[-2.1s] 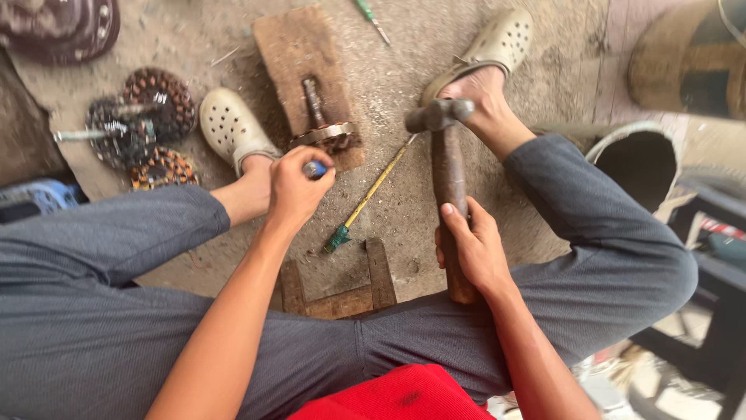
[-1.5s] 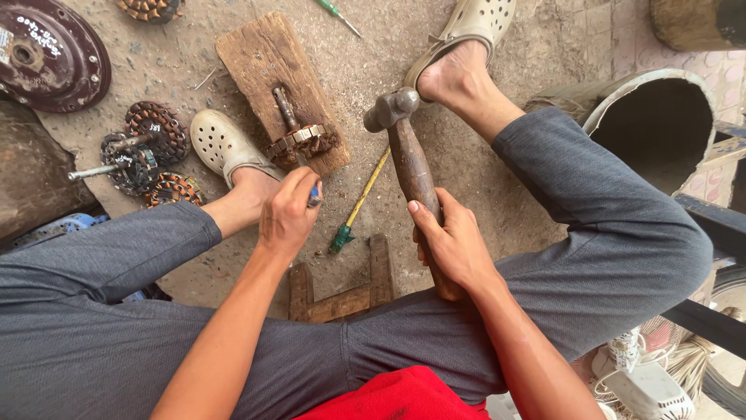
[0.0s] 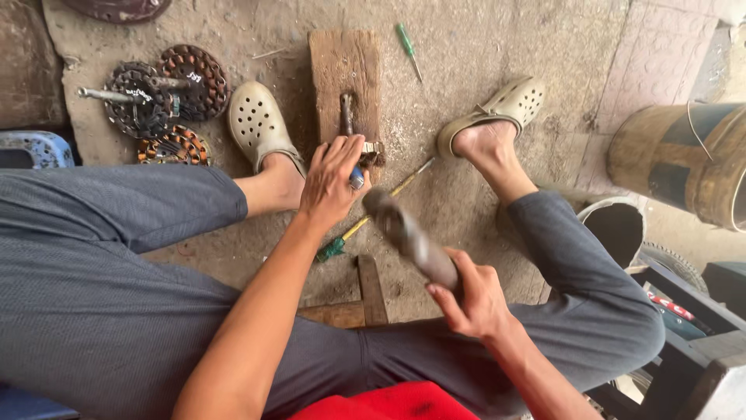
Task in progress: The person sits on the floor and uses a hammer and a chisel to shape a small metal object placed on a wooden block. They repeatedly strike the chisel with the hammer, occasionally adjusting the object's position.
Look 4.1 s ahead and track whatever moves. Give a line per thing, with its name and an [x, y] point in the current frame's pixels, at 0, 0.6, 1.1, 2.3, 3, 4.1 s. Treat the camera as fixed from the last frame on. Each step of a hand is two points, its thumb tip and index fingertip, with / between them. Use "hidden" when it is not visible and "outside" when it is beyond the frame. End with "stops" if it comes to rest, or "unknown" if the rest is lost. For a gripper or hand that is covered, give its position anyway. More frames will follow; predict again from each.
ball-peen hammer with wooden handle: [420, 251] [481, 202] [442, 225] [423, 189] stops
blue-handled chisel: [357, 177] [286, 145] [348, 223] [420, 215] [405, 196] [373, 182]
left hand: [367, 168]/[358, 132] [304, 135]/[309, 137] [341, 230]/[343, 221] [347, 157]/[351, 142] [351, 154]/[364, 129] [352, 151]/[361, 127]
right hand: [432, 286]/[438, 253] [458, 224]/[456, 225] [429, 247]/[436, 240] [434, 220]/[434, 229] [421, 218]/[411, 216] [382, 198]/[384, 190]

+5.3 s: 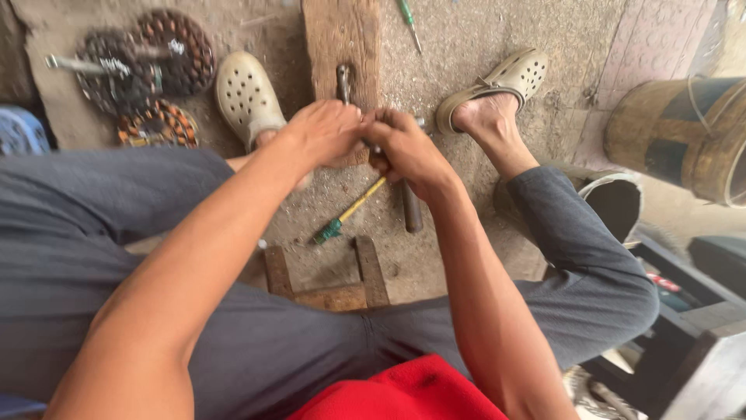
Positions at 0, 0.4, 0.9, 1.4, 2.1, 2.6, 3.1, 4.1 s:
ball-peen hammer with wooden handle: [411, 201] [418, 168] [435, 156] [443, 201] [429, 202] [514, 219] [486, 193] [470, 197]
blue-handled chisel: [371, 142] [366, 158] [351, 146] hidden hidden [374, 130] [378, 142] [379, 125]
small metal motor stator with shaft: [346, 103] [382, 110] stops
left hand: [355, 138]/[352, 135] [342, 156]/[369, 133] [346, 149]/[366, 130] [369, 138]/[371, 126] [356, 142]/[352, 132] [358, 148]/[366, 133] [354, 136]/[361, 130] [364, 139]/[380, 122]
right hand: [362, 127]/[362, 132] [410, 191]/[436, 180] [436, 184]/[449, 192] [457, 250]/[473, 231] [449, 264]/[472, 255] [481, 263]/[483, 260] [483, 253]/[485, 251] [471, 259]/[476, 269]

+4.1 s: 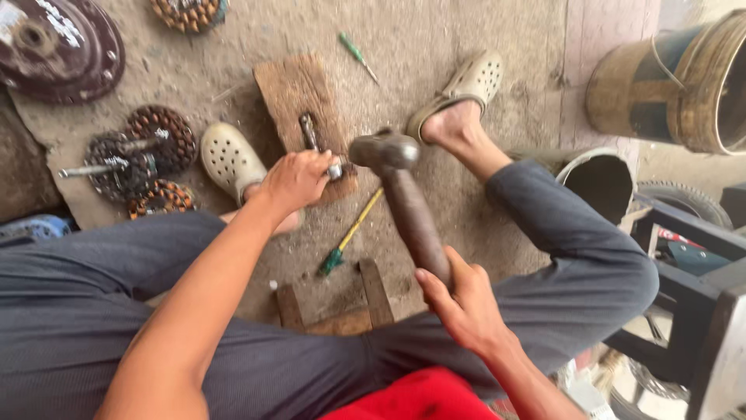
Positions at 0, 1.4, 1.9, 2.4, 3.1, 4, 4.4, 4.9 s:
ball-peen hammer with wooden handle: [413, 219] [455, 227] [440, 228] [442, 222] [423, 225] [379, 241] [459, 214] [443, 208]
blue-handled chisel: [333, 169] [330, 147] [325, 120] [310, 158] [333, 165] [307, 152] [293, 144] [297, 167]
left hand: [323, 185]/[333, 166] [347, 147]/[328, 158] [363, 125]/[341, 139] [334, 166]/[322, 157] [335, 172]/[330, 153] [331, 174]/[331, 155] [314, 152]/[311, 146] [314, 167]/[311, 166]
right hand: [420, 277]/[432, 284] [454, 267]/[450, 281] [441, 268]/[443, 284] [441, 261]/[442, 275] [432, 274]/[441, 259] [396, 273]/[416, 271] [456, 249]/[451, 259] [441, 242]/[439, 253]

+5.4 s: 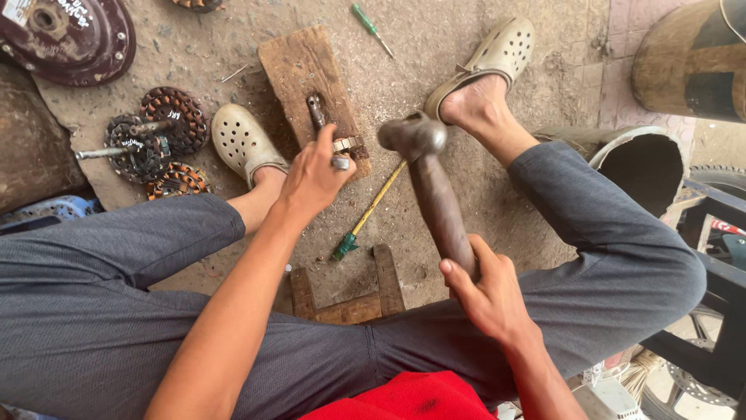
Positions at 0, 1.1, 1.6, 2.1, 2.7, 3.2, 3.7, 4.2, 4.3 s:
ball-peen hammer with wooden handle: [439, 210] [411, 205] [396, 218] [421, 216] [461, 190] [444, 179] [436, 181] stops
blue-handled chisel: [340, 161] [350, 159] [346, 168] [353, 147] [332, 149] [302, 98] [320, 162] [321, 197] [321, 193]
left hand: [348, 159]/[330, 124] [363, 161]/[338, 135] [361, 171]/[338, 156] [361, 180]/[340, 145] [344, 162]/[327, 166] [309, 103]/[304, 106] [326, 172]/[332, 159] [305, 200]/[329, 184] [305, 197]/[329, 183]
right hand: [444, 262]/[454, 257] [435, 253]/[453, 246] [423, 272]/[438, 265] [417, 276]/[437, 269] [457, 218]/[461, 236] [442, 209]/[453, 225] [436, 208]/[450, 224] stops

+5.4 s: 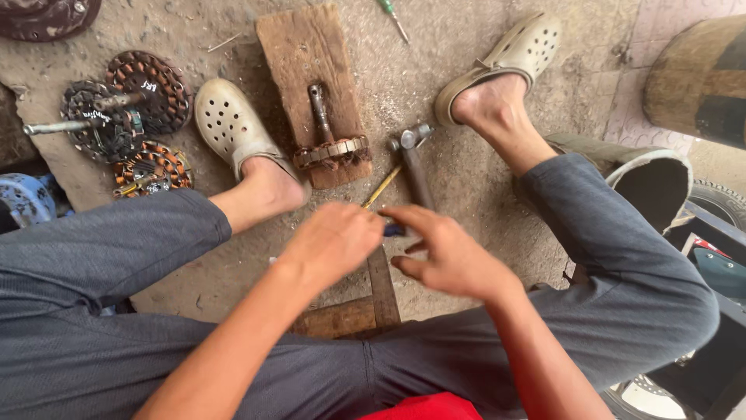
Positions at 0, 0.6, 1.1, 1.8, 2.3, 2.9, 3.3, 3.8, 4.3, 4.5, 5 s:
blue-handled chisel: [392, 230] [366, 165] [354, 165] [352, 219] [356, 194] [355, 198] [356, 192] [341, 173] [336, 180] [335, 182] [331, 188]
left hand: [365, 233]/[363, 234] [311, 159]/[311, 142] [313, 159]/[314, 144] [316, 160]/[318, 144] [317, 158]/[324, 142] [317, 159]/[325, 143] [316, 156]/[322, 141] [316, 157]/[323, 142] [326, 173]/[332, 133] [332, 184]/[340, 144] [337, 168]/[352, 139]
right hand: [405, 257]/[389, 219] [380, 182]/[377, 164] [355, 172]/[352, 160] [362, 227]/[354, 219] [366, 206]/[360, 195] [364, 212]/[361, 196] [369, 222]/[366, 197] [362, 207]/[346, 178] [339, 200]/[333, 181] [326, 194]/[324, 180] [386, 172]/[399, 142]

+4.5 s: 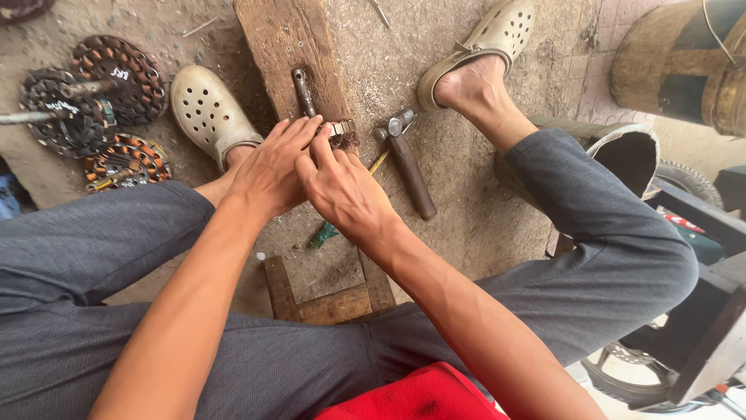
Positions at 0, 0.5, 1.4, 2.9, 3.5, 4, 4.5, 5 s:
ball-peen hammer with wooden handle: [409, 167] [409, 167] [402, 231] [456, 234] [400, 201] [490, 220] [482, 220] [494, 222]
blue-handled chisel: [323, 164] [319, 170] hidden [331, 151] [328, 144] [308, 107] [311, 121] [320, 139]
left hand: [320, 166]/[325, 124] [324, 150]/[337, 119] [326, 169]/[341, 127] [324, 158]/[343, 134] [325, 150]/[332, 133] [324, 135]/[316, 111] [330, 130]/[323, 119] [333, 135]/[325, 118]
right hand: [316, 176]/[313, 161] [375, 151]/[386, 120] [415, 272]/[429, 225] [447, 286]/[460, 270] [410, 254]/[424, 231] [470, 263]/[474, 265] [466, 261]/[468, 262] [474, 261]/[474, 263]

